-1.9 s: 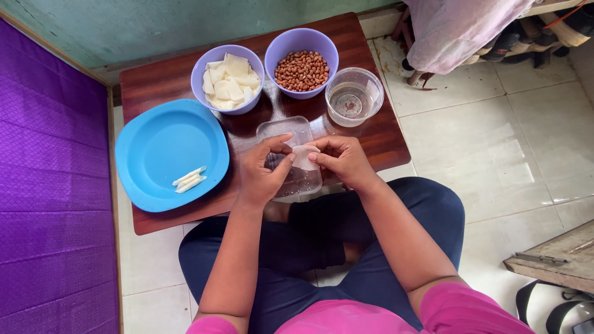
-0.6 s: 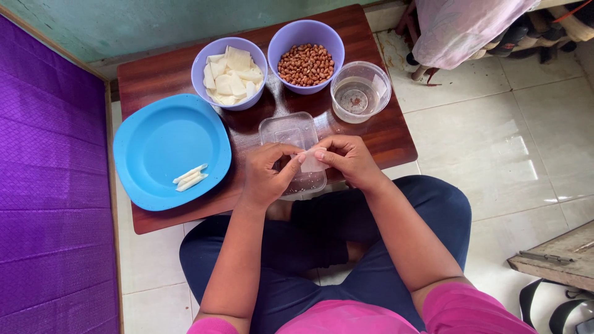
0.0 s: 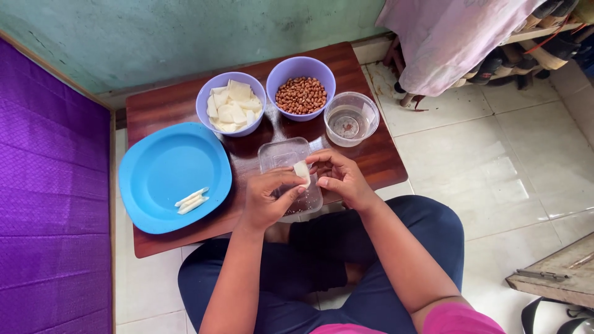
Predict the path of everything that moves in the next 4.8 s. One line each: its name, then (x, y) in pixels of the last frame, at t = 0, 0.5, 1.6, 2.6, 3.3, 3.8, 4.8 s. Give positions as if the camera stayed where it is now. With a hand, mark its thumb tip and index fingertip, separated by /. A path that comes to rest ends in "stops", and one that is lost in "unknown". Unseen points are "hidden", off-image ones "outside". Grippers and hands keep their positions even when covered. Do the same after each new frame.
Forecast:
thin white square wrapper: (302, 173) (309, 173) (306, 178) (307, 182) (309, 175) (310, 178) (309, 182)
right hand: (317, 182)/(307, 160) (309, 186)/(306, 162) (312, 188)/(309, 167) (310, 188)/(311, 181) (312, 183)/(309, 157) (315, 186)/(311, 165) (317, 185)/(320, 182)

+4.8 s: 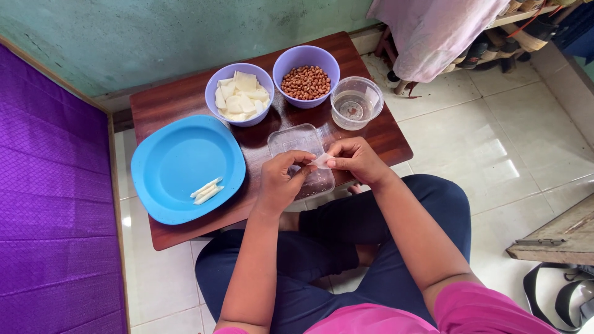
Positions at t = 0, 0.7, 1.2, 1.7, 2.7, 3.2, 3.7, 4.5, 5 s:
right hand: (328, 166)/(329, 163) (330, 168)/(325, 166) (326, 168)/(324, 158) (325, 168)/(322, 154) (330, 164)/(327, 161) (326, 164)/(327, 141) (324, 165)/(324, 158) (323, 172)/(322, 166) (321, 170)/(321, 166)

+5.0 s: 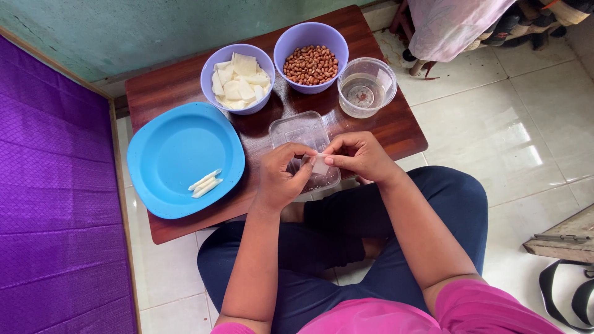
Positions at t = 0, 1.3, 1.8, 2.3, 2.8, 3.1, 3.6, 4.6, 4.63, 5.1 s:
left hand: (314, 159)/(316, 157) (319, 161)/(316, 152) (314, 158)/(316, 154) (308, 158)/(313, 157) (314, 159)/(315, 150) (316, 159)/(316, 151) (322, 165)/(321, 159) (313, 158)/(315, 142) stops
right hand: (326, 163)/(326, 158) (335, 151)/(336, 147) (333, 154)/(333, 147) (334, 155)/(334, 150) (328, 164)/(324, 139) (331, 155)/(324, 145) (327, 162)/(322, 145) (321, 161)/(320, 156) stops

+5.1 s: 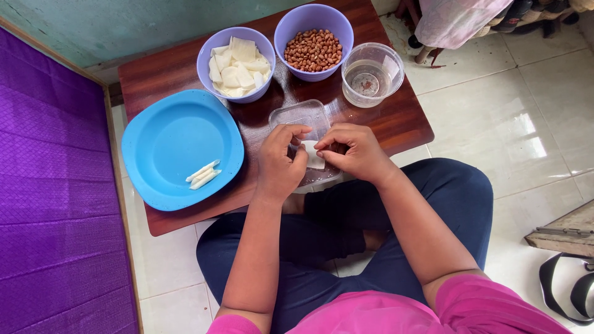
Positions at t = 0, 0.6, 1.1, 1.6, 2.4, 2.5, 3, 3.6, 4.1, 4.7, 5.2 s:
left hand: (304, 147)/(313, 132) (318, 169)/(317, 138) (314, 163)/(316, 141) (314, 163)/(316, 142) (321, 164)/(317, 144) (321, 159)/(317, 141) (312, 87)/(314, 72) (289, 62)/(291, 64) (296, 61)/(295, 64) (300, 59)/(296, 63) (304, 58)/(303, 61)
right hand: (321, 155)/(320, 152) (316, 160)/(322, 153) (318, 157)/(321, 153) (318, 155)/(321, 153) (321, 152)/(322, 149) (323, 146)/(325, 142) (329, 72)/(325, 65) (312, 59)/(311, 59) (313, 62)/(314, 62) (319, 61)/(317, 64) (327, 59)/(316, 44)

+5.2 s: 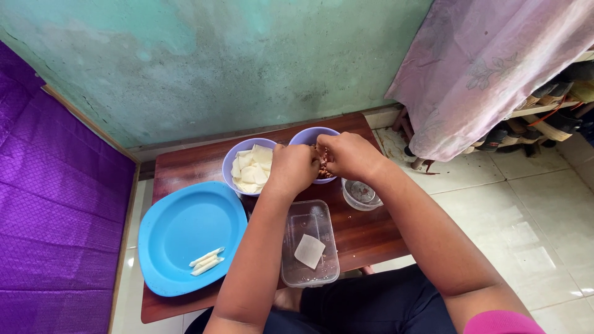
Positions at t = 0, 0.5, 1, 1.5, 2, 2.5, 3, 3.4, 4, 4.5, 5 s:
small reddish-brown peanut: hidden (326, 156) (327, 155) (329, 161) (364, 194) (355, 252) (362, 259) (358, 257) (363, 261) (364, 259) (362, 251)
left hand: (315, 164)/(314, 166) (321, 162)/(320, 166) (323, 157)/(325, 163) (327, 163)/(327, 166) (355, 198)/(359, 199) (353, 257)/(352, 246) (357, 264)/(358, 258) (351, 259)/(356, 260) (353, 258)/(357, 266) (356, 254)/(358, 261) (355, 248)/(354, 252)
right hand: (333, 166)/(325, 154) (332, 165)/(328, 149) (334, 163)/(337, 160) (336, 166)/(338, 162) (369, 193)/(369, 194) (362, 245)/(366, 254) (371, 256)/(375, 263) (373, 256)/(376, 261) (379, 266)/(382, 264) (378, 261)/(383, 261) (375, 254)/(378, 255)

